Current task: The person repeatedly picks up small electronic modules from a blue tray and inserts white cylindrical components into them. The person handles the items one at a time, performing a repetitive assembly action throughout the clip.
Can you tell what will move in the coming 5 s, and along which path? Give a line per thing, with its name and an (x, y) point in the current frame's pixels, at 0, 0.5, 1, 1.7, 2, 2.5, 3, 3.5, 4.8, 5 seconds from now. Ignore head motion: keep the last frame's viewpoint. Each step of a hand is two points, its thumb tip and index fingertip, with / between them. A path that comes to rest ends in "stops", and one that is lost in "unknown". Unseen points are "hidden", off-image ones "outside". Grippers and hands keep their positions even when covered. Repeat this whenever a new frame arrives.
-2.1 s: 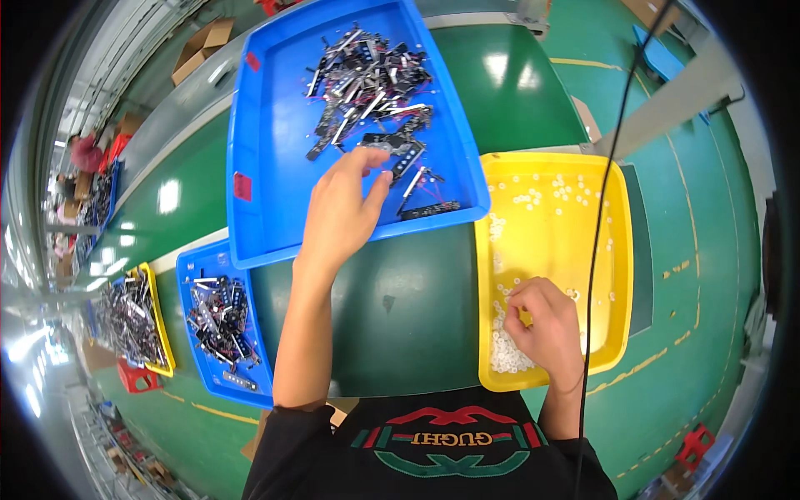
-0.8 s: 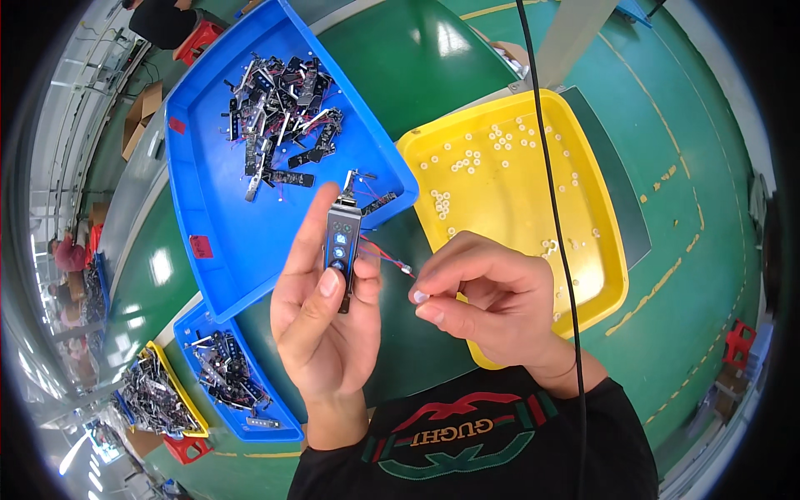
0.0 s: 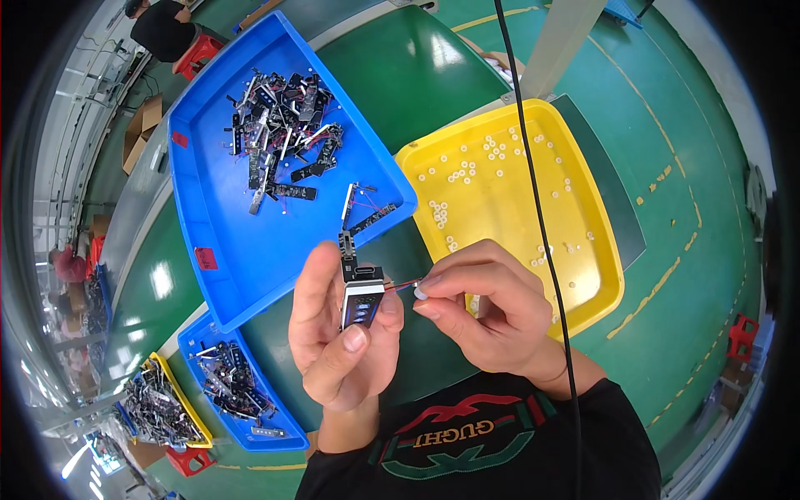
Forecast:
black display module with wires: (361, 304) (361, 313) (382, 328) (280, 338) (211, 409) hidden hidden hidden hidden hidden
black display module with wires: hidden hidden hidden hidden hidden hidden hidden hidden (298, 218) (384, 257)
small white cylindrical cap: (420, 292) (419, 286) (435, 284) hidden hidden hidden hidden hidden hidden hidden
bunch of black wired modules: (281, 121) (281, 121) (281, 121) (281, 121) (281, 121) (281, 121) (285, 127) (287, 161) (294, 165) (294, 165)
left hand: (353, 346)/(312, 227) (350, 353)/(323, 232) (373, 363)/(345, 245) (279, 358)/(251, 320) (200, 405)/(194, 399) (204, 399)/(196, 395) (274, 92)/(260, 78) (274, 196)/(260, 184) (288, 230)/(281, 188) (363, 279)/(371, 237)
right hand: (416, 306)/(425, 286) (417, 291)/(413, 265) (432, 288)/(428, 267) (487, 263)/(484, 241) (581, 243)/(577, 214) (577, 243)/(578, 238) (568, 253)/(571, 248) (565, 255)/(569, 249) (482, 309)/(485, 296) (481, 306)/(482, 295)

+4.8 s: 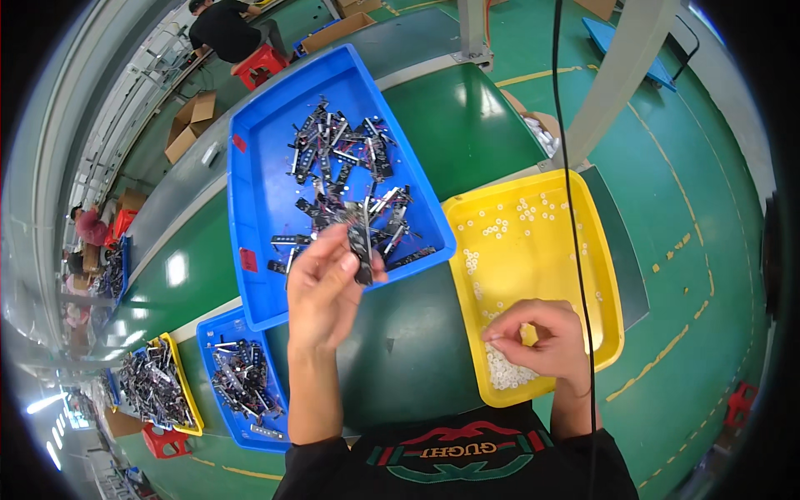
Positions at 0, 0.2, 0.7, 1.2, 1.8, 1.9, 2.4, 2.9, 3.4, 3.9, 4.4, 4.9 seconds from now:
black display module with wires: (360, 244) (429, 288) (441, 329) (427, 340) (408, 347) (320, 361) (223, 434) hidden hidden hidden hidden hidden
black display module with wires: hidden (305, 268) (305, 268) (305, 268) (305, 268) (305, 268) (305, 268) (305, 268) (318, 268) (293, 285) (395, 318) (410, 347)
small white cylindrical cap: (485, 337) (494, 334) (502, 335) (480, 336) (427, 337) (324, 343) hidden hidden hidden hidden hidden hidden
small white cylindrical cap: hidden hidden hidden hidden hidden hidden hidden hidden hidden (527, 298) (456, 320) (465, 336)
left hand: (351, 252)/(349, 216) (409, 302)/(421, 270) (458, 324)/(459, 303) (460, 333)/(471, 314) (409, 338)/(414, 320) (334, 343)/(329, 337) (215, 429)/(216, 429) (227, 363)/(220, 358) (309, 279)/(314, 251) (286, 290)/(281, 246) (381, 319)/(377, 260) (398, 335)/(414, 280)
right hand: (498, 345)/(502, 333) (500, 337)/(502, 327) (503, 332)/(507, 317) (484, 340)/(483, 319) (500, 323)/(499, 301) (545, 281)/(542, 262) (586, 246)/(585, 231) (584, 253)/(581, 245) (581, 280)/(580, 270) (525, 298)/(527, 291) (461, 331)/(453, 310) (463, 341)/(463, 321)

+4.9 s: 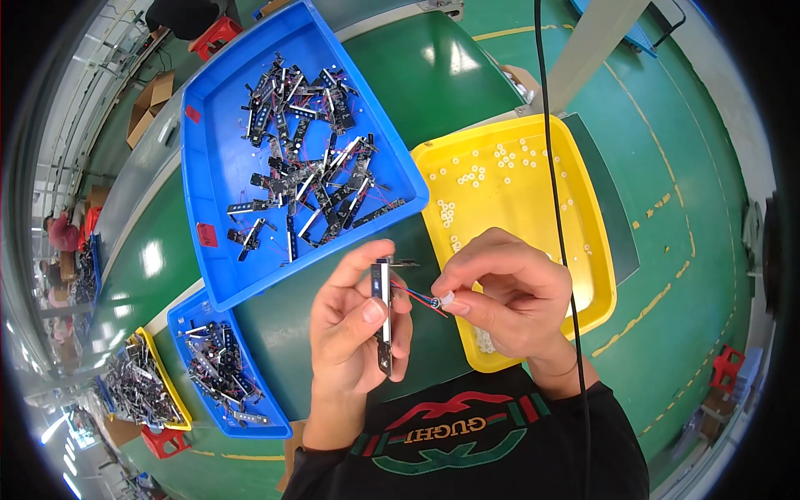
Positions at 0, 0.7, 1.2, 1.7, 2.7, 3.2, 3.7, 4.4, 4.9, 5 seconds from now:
black display module with wires: (382, 315) (405, 315) (409, 310) (412, 315) (221, 421) hidden hidden hidden hidden hidden
black display module with wires: (251, 237) (251, 237) (251, 237) (251, 237) (251, 237) (251, 237) (252, 235) (299, 266) (341, 268) (328, 249)
small white cylindrical cap: (446, 299) (433, 329) (427, 336) (441, 339) hidden hidden hidden hidden hidden hidden
small white cylindrical cap: hidden hidden hidden hidden hidden hidden hidden (458, 270) (435, 281) (425, 296)
left hand: (365, 304)/(380, 236) (397, 304)/(406, 244) (410, 309)/(397, 246) (423, 323)/(401, 256) (221, 420)/(209, 416) (214, 417)/(207, 418) (257, 244)/(234, 215) (307, 267)/(299, 242) (346, 272)/(338, 243) (342, 267)/(331, 245)
right hand: (445, 305)/(442, 281) (436, 334)/(430, 314) (433, 337)/(432, 325) (438, 337)/(449, 329) (527, 180)/(523, 168) (537, 186)/(541, 181) (531, 229)/(535, 225) (461, 271)/(456, 256) (436, 293)/(430, 275) (430, 305)/(425, 286)

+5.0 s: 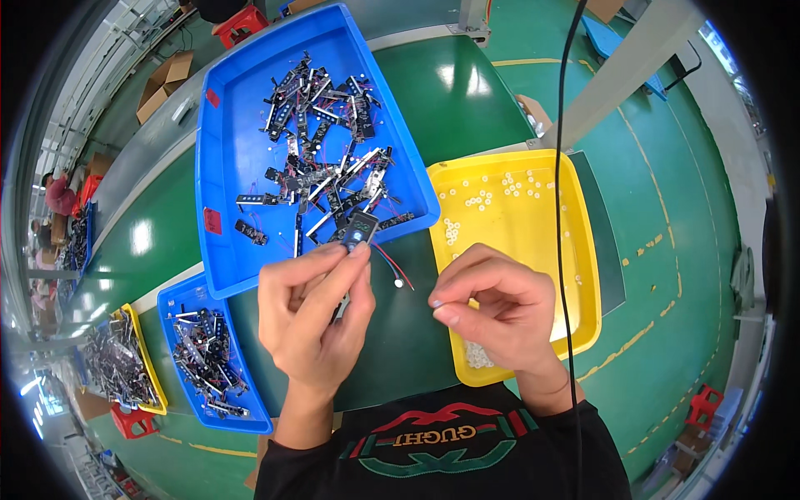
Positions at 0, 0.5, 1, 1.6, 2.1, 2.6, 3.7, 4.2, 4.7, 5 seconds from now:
black display module with wires: (350, 250) (364, 286) (375, 314) (392, 331) (402, 335) (413, 337) (200, 388) hidden hidden hidden
black display module with wires: (258, 199) (258, 199) (258, 199) (258, 199) (258, 199) (258, 199) (258, 199) (258, 199) (235, 191) (217, 185)
small white cylindrical cap: (436, 304) (418, 316) (425, 314) (446, 341) (452, 327) (463, 324) hidden hidden hidden hidden
left hand: (359, 268)/(357, 246) (377, 297)/(389, 313) (395, 317)/(409, 343) (403, 348)/(365, 261) (406, 347)/(373, 257) (411, 353)/(381, 268) (205, 392)/(190, 391) (247, 251)/(226, 224) (264, 203)/(264, 199) (223, 192)/(216, 189)
right hand: (439, 313)/(439, 294) (421, 321)/(428, 307) (421, 330)/(434, 316) (440, 346)/(454, 332) (446, 344)/(462, 329) (460, 339)/(491, 304) (573, 233)/(570, 221) stops

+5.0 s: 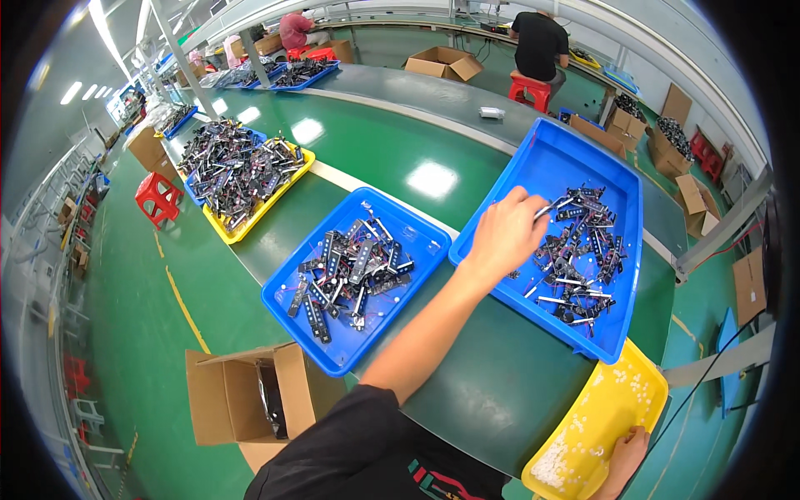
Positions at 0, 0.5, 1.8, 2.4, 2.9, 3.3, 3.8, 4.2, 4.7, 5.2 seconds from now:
black display module with wires: (545, 210) (584, 203) (574, 230) (611, 333) (605, 371) (595, 398) (619, 364) (361, 262) (289, 275) hidden
small white cylindrical cap: hidden hidden hidden (636, 386) (628, 391) (624, 398) (610, 394) hidden hidden hidden
left hand: (545, 219)/(539, 210) (596, 224)/(582, 206) (593, 265)/(591, 245) (622, 367)/(628, 349) (617, 384)/(638, 370) (615, 388)/(640, 390) (605, 394)/(627, 353) (385, 255)/(378, 228) (301, 276)/(294, 262) (433, 272)/(430, 257)
right hand: (629, 442)/(634, 433) (627, 440)/(629, 441) (613, 436)/(616, 433) (630, 395)/(642, 383) (627, 400)/(642, 383) (624, 402)/(631, 384) (603, 419)/(607, 409) (595, 469)/(603, 462) (602, 460)/(603, 459) (590, 455)/(591, 454)

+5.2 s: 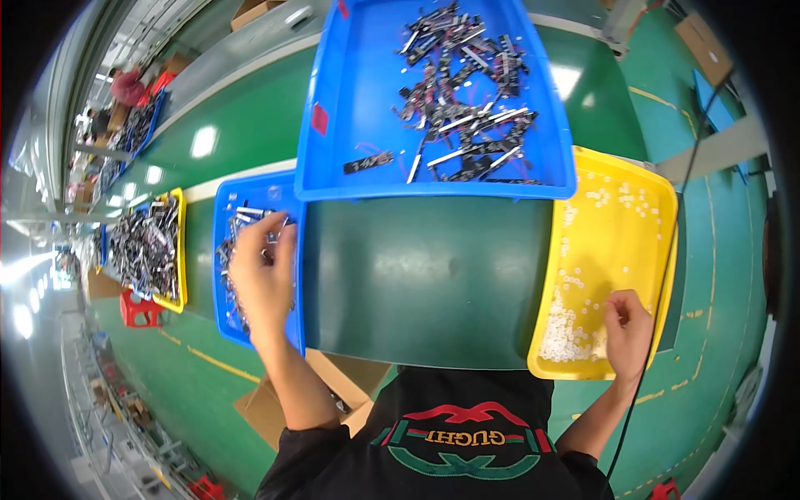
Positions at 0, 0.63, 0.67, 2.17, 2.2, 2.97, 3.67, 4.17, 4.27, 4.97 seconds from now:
black display module with wires: (368, 162) (369, 159) (367, 153) (564, 262) (568, 267) (567, 308) (572, 324) (564, 336) (548, 341) (213, 261)
small white cylindrical cap: hidden hidden hidden (570, 294) (569, 296) (591, 318) (588, 338) hidden hidden hidden
left hand: (289, 229)/(279, 217) (380, 149)/(374, 145) (377, 140)/(371, 138) (547, 214)/(558, 180) (552, 220)/(562, 187) (575, 293)/(572, 256) (585, 319)/(575, 288) (576, 335)/(568, 306) (548, 332)/(538, 306) (213, 265)/(210, 247)
right hand: (611, 305)/(612, 303) (603, 319)/(607, 316) (605, 318)/(608, 315) (566, 300)/(581, 290) (565, 302)/(580, 293) (579, 331)/(606, 314) (573, 341)/(595, 323) (582, 327)/(583, 317) (562, 327)/(561, 320) (613, 298)/(617, 288)

